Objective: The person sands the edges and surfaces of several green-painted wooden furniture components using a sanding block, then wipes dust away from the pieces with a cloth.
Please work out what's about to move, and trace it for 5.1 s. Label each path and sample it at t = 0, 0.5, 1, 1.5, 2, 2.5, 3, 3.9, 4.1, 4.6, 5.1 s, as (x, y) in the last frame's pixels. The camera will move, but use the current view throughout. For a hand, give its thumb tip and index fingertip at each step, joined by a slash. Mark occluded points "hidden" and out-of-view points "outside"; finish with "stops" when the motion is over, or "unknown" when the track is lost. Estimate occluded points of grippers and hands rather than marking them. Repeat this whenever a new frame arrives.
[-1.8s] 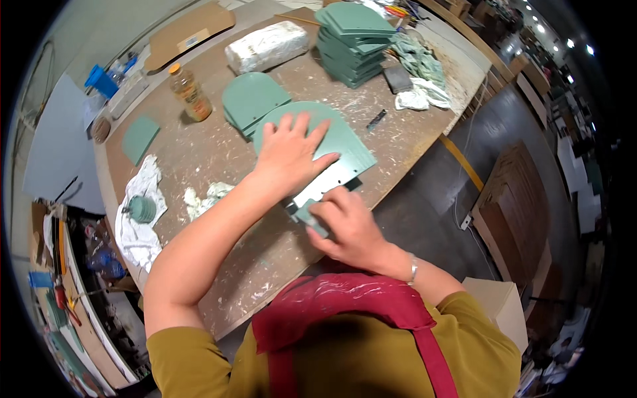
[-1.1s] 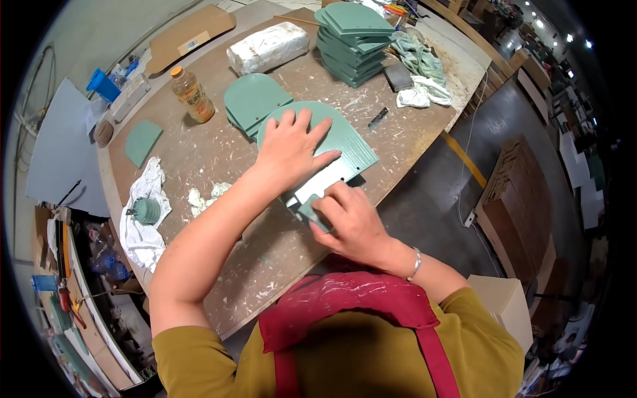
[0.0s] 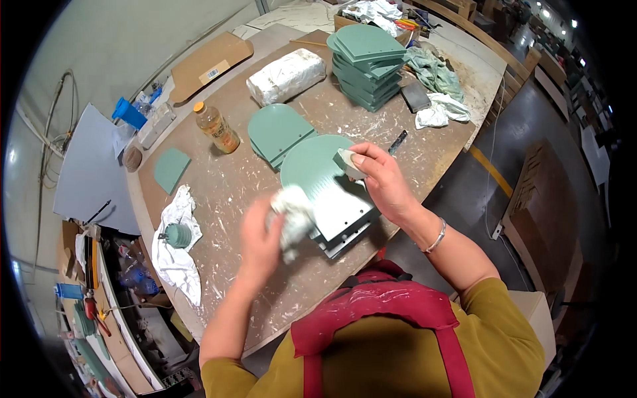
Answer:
small green sanding block: (349, 163) (322, 196) (307, 217) (400, 100) (301, 134) (348, 96) (361, 109) (283, 132) (262, 157) (264, 165) (278, 153)
crumpled green-stained white cloth: (293, 216) (310, 134) (369, 132) (286, 116) (329, 234) (280, 229) (270, 236) (255, 246) stops
green arched wooden panel: (327, 186) (339, 182) (335, 184) (333, 183) (333, 183) (333, 183) (304, 161) (317, 174) stops
left hand: (288, 218)/(282, 197) (304, 145)/(290, 133) (360, 140)/(352, 130) (274, 109)/(274, 94) (369, 238)/(376, 215) (302, 221)/(267, 195) (269, 185)/(261, 177) (274, 182)/(275, 176) stops
right hand: (355, 159)/(345, 154) (318, 198)/(317, 188) (305, 227)/(303, 209) (411, 100)/(399, 93) (301, 126)/(292, 128) (358, 87)/(349, 93) (371, 101)/(362, 104) (287, 128)/(278, 127) (267, 155)/(254, 155) (271, 162)/(260, 163) (283, 151)/(275, 150)

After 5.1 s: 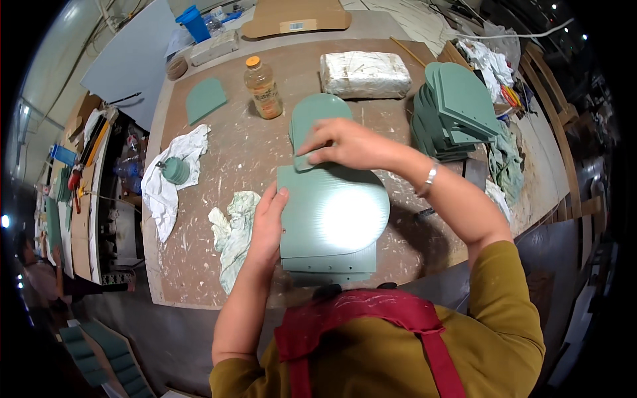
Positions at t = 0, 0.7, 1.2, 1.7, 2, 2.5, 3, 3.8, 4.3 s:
small green sanding block: (306, 162) (355, 160) (380, 167) (393, 206) (383, 235) (393, 188) (401, 200) (370, 284) (394, 286)
green arched wooden panel: (332, 210) (326, 208) (332, 210) (331, 208) (331, 207) (337, 216) (335, 222) stops
left hand: (284, 189)/(295, 178) (278, 188)/(285, 180) (326, 211)/(337, 176) (331, 215)/(342, 182) (334, 213)/(341, 180) (341, 227)/(353, 194) (346, 219)/(350, 185) (346, 211)/(349, 181) (355, 211)/(367, 181)
right hand: (311, 164)/(305, 156) (363, 162)/(357, 152) (388, 177)/(381, 163) (403, 219)/(398, 200) (388, 249)/(386, 233) (397, 200)/(396, 179) (403, 214)/(406, 192) (371, 295)/(373, 276) (389, 298)/(397, 280)

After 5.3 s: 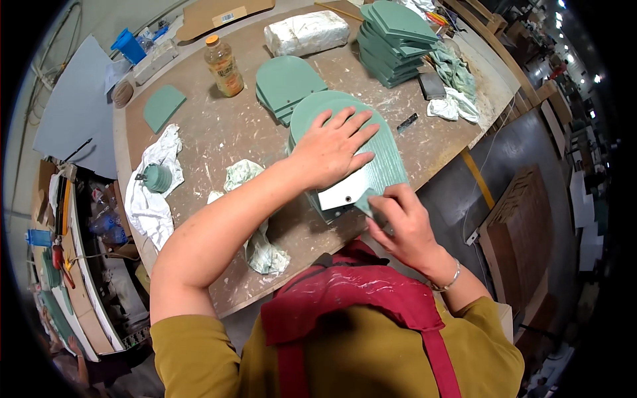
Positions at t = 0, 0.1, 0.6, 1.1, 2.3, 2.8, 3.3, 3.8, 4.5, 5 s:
small green sanding block: (369, 204) (357, 206) (440, 185) (427, 172) (421, 143) (386, 75) (315, 189) (299, 174) (281, 120) (295, 103)
green arched wooden panel: (351, 159) (351, 155) (353, 156) (324, 138) (294, 83) (287, 81) stops
green arched wooden panel: (345, 155) (345, 155) (345, 155) (345, 155) (345, 155) (336, 143) (332, 146) stops
left hand: (367, 156)/(373, 125) (366, 156)/(373, 124) (354, 117)/(346, 82) (322, 94)/(308, 95) (316, 93)/(316, 74) (401, 190)/(394, 144) (391, 175)/(378, 138) stops
right hand: (369, 220)/(372, 202) (362, 223)/(364, 204) (438, 196)/(446, 180) (429, 181)/(426, 165) (429, 143)/(423, 136) (396, 85)/(384, 72) (321, 181)/(306, 193) (306, 167)/(298, 179) (284, 115)/(273, 122) (302, 100)/(288, 102)

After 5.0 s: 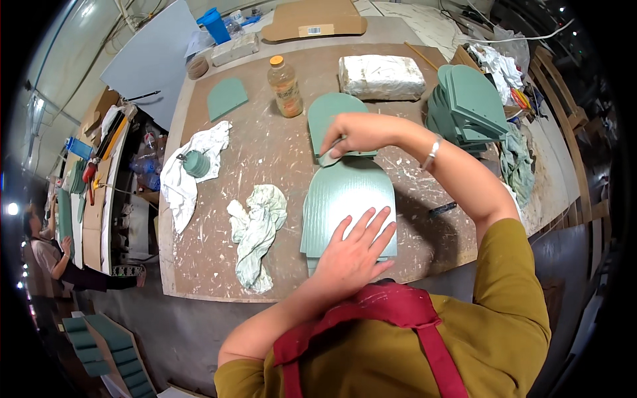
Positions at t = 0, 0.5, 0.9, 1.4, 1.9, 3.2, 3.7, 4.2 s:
small green sanding block: (328, 157) (344, 154) (394, 179) (397, 222) (400, 252) (400, 260) (432, 262) (373, 168)
green arched wooden panel: (349, 211) (347, 208) (346, 207) (344, 206) (346, 205) (362, 214) (364, 209) (355, 214)
left hand: (387, 264)/(391, 224) (380, 256)/(386, 224) (375, 245)/(378, 213) (354, 210)/(358, 181) (356, 208)/(361, 182) (370, 201)/(383, 177) (370, 235)/(381, 209) (357, 263)/(382, 244)
right hand: (335, 157)/(324, 153) (347, 156)/(343, 148) (402, 184)/(400, 171) (402, 235)/(402, 223) (403, 264)/(403, 252) (396, 269)/(407, 262) (428, 266)/(438, 257) (380, 180)/(379, 162)

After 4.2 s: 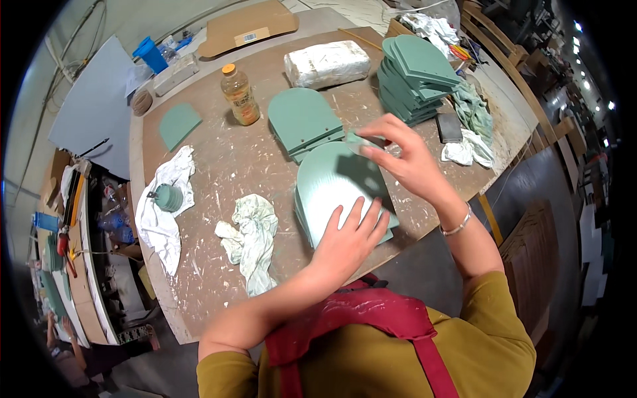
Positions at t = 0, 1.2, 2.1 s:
small green sanding block: (358, 142) (332, 151) (307, 167)
left hand: (366, 240)/(383, 213) (368, 220)/(362, 194) (386, 223)/(378, 184)
right hand: (368, 152)/(361, 136) (343, 151)/(329, 143) (312, 163)/(303, 166)

